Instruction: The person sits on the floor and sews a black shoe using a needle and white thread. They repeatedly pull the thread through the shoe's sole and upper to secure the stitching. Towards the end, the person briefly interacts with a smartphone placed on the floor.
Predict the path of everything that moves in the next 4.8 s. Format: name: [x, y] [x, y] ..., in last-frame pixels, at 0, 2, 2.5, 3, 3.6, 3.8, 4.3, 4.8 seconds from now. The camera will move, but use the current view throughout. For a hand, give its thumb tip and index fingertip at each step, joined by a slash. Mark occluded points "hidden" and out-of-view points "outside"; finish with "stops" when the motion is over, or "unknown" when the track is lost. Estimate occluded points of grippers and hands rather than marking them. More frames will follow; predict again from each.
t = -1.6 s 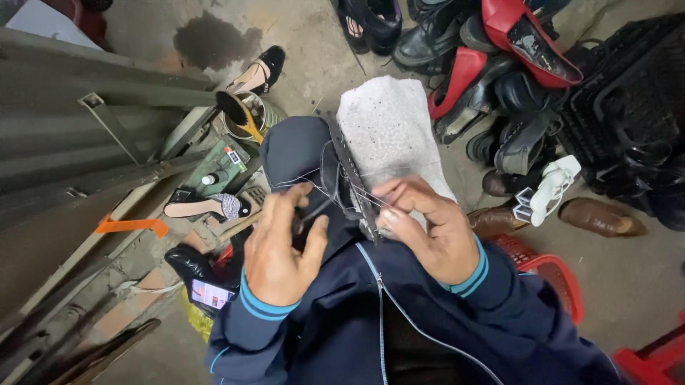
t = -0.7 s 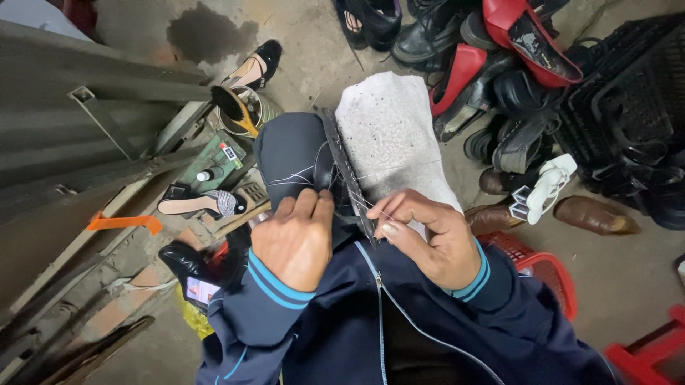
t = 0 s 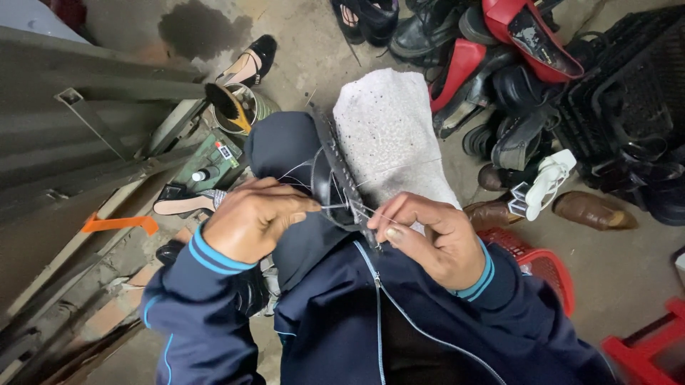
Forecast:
black sandal with white stitching: [342, 180] [348, 195] [342, 184] [339, 183] [339, 183] [341, 182] [350, 182] [350, 179]
stitching awl with hooked needle: [324, 207] hidden [211, 238] [281, 218] [296, 230] [299, 227] [311, 223] [321, 222]
white thread: [348, 206] [306, 212] [313, 200] [358, 194] [331, 197] [324, 203] [320, 215] [327, 216]
left hand: [306, 210]/[318, 211] [265, 223]/[264, 211] [225, 216]/[214, 203] [301, 208]/[306, 207] [317, 216]/[326, 209] [320, 215]/[331, 206] [329, 213]/[342, 200] [340, 211]/[350, 198]
right hand: [388, 227]/[390, 246] [560, 72]/outside [378, 204]/[378, 193] [470, 187]/[472, 195] [369, 191]/[366, 175] [397, 193]/[391, 196] [363, 256]/[384, 215] [374, 242]/[411, 250]

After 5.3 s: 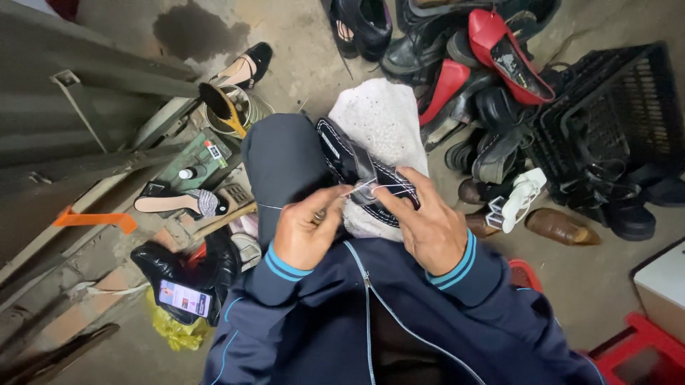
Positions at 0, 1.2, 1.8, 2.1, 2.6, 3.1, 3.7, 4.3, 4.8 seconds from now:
black sandal with white stitching: [366, 171] [363, 175] [359, 178] [347, 186] [331, 184] [329, 192] [333, 186] stops
stitching awl with hooked needle: [321, 215] hidden hidden hidden [301, 197] [301, 206] [317, 200] [268, 224] [270, 223]
white thread: [364, 187] [362, 187] [340, 184] [364, 179] [364, 179] [363, 193] [352, 191] [322, 196] [329, 193]
left hand: [338, 201]/[349, 187] [343, 210]/[363, 189] [329, 213]/[350, 193] [316, 200]/[344, 191] [308, 200]/[315, 189] [306, 206]/[304, 208] [321, 201]/[310, 204] [300, 227]/[259, 227] [298, 216]/[290, 221]
right hand: [409, 204]/[378, 192] [404, 203]/[370, 199] [372, 220]/[381, 189] [360, 224]/[366, 189] [356, 229]/[371, 187] [359, 209]/[360, 209] [359, 202]/[341, 178] [359, 208]/[352, 172] [387, 248]/[400, 248]

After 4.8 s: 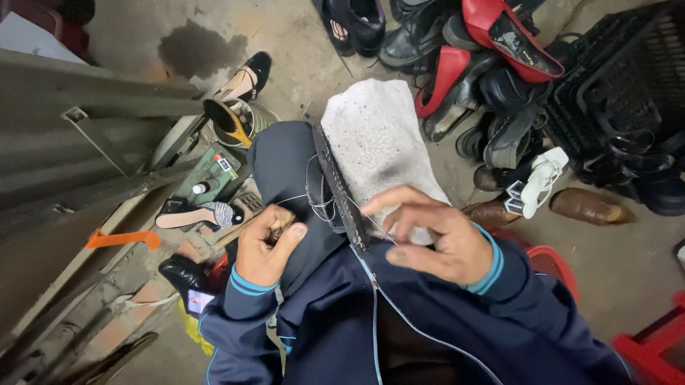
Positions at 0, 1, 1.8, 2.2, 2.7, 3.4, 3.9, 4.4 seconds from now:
black sandal with white stitching: [337, 190] [340, 185] [345, 183] [353, 183] [354, 183] [348, 183] [356, 180] [361, 176]
stitching awl with hooked needle: [275, 232] [333, 236] [285, 244] [89, 327] [283, 230] [316, 237] [323, 234] [318, 208]
white thread: [319, 203] [317, 193] [330, 204] [233, 231] [320, 193] [297, 190] [300, 187] [308, 188]
left hand: [301, 223]/[295, 229] [332, 221]/[321, 242] [307, 234]/[297, 246] [11, 334]/[44, 315] [308, 214]/[285, 188] [328, 226]/[341, 210] [338, 219]/[350, 206] [318, 221]/[323, 201]
right hand: [385, 252]/[399, 251] [353, 232]/[356, 190] [358, 227]/[362, 185] [362, 219]/[370, 184] [354, 240]/[371, 195] [371, 258]/[371, 182] [375, 231]/[408, 225] [388, 209]/[396, 178]

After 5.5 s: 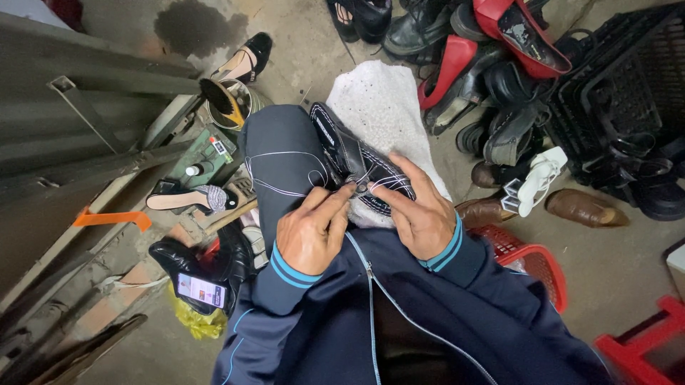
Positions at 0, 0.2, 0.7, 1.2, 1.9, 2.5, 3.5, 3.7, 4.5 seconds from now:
black sandal with white stitching: [361, 163] [360, 162] [355, 168] [349, 170] [328, 176] [328, 178] [335, 172] stops
stitching awl with hooked needle: [340, 200] [337, 203] hidden hidden [296, 196] [297, 199] [265, 217] [276, 219] [297, 217]
white thread: [310, 176] [306, 171] [306, 171] [306, 171] [306, 171] [341, 180] [308, 192] [317, 194] [278, 172]
left hand: [343, 205]/[354, 190] [341, 207]/[353, 191] [322, 206]/[342, 194] [330, 199]/[355, 187] [299, 194]/[308, 184] [317, 201]/[308, 191] [289, 216]/[265, 215] [299, 210]/[294, 214] [327, 204]/[328, 206]
right hand: [399, 199]/[370, 189] [388, 200]/[382, 176] [371, 211]/[379, 190] [364, 212]/[374, 189] [378, 172]/[379, 152] [361, 184]/[345, 172] [366, 196]/[355, 195] [377, 216]/[372, 218] [335, 249]/[344, 179]

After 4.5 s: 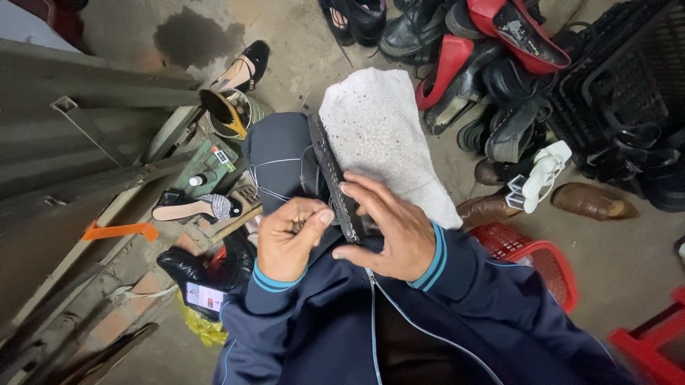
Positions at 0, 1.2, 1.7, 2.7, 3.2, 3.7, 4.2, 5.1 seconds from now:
black sandal with white stitching: [333, 180] [339, 178] [342, 180] [363, 167] [360, 166] [349, 173] [346, 171] [362, 164]
stitching awl with hooked needle: [298, 225] [295, 230] [311, 236] [116, 314] [331, 215] [322, 236] [319, 232] [326, 203]
white thread: [276, 182] [316, 200] [318, 201] [265, 201] [327, 186] [359, 188] [350, 191] [349, 192]
left hand: [327, 211]/[328, 213] [310, 212]/[307, 225] [331, 218]/[330, 212] [68, 308]/[74, 297] [345, 202]/[334, 172] [334, 224]/[348, 210] [330, 221]/[346, 207] [325, 212]/[332, 192]
right hand: [336, 256]/[342, 186] [342, 233]/[360, 205] [345, 234]/[362, 207] [392, 198]/[399, 179] [390, 202]/[403, 195] [411, 196]/[425, 196] [403, 227]/[398, 180] [406, 198]/[384, 183]

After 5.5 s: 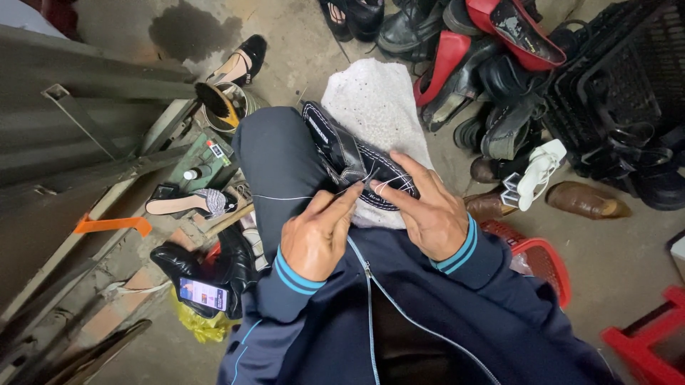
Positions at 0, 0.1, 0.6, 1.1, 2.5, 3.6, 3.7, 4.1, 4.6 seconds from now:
black sandal with white stitching: [356, 158] [357, 159] [355, 157] [356, 160] [321, 190] [351, 172] [353, 164] [368, 153] [369, 151]
stitching awl with hooked needle: hidden hidden hidden hidden [281, 225] [313, 198] [316, 189] [324, 179] [262, 199]
white thread: [364, 180] [364, 180] [365, 178] [301, 195] [333, 200] [355, 179] [357, 172] [380, 164] [319, 184]
left hand: [348, 207]/[360, 190] [349, 207]/[362, 189] [351, 206]/[365, 185] [342, 212]/[360, 188] [291, 221]/[294, 216] [331, 188]/[322, 198] [335, 181]/[325, 191] [349, 181]/[338, 179] [280, 210]/[250, 219]
right hand: [399, 194]/[371, 185] [398, 195]/[371, 185] [401, 193]/[372, 185] [378, 202]/[388, 187] [353, 210]/[342, 183] [371, 179]/[357, 173] [371, 174]/[359, 167] [404, 163]/[389, 129] [383, 175]/[383, 141]

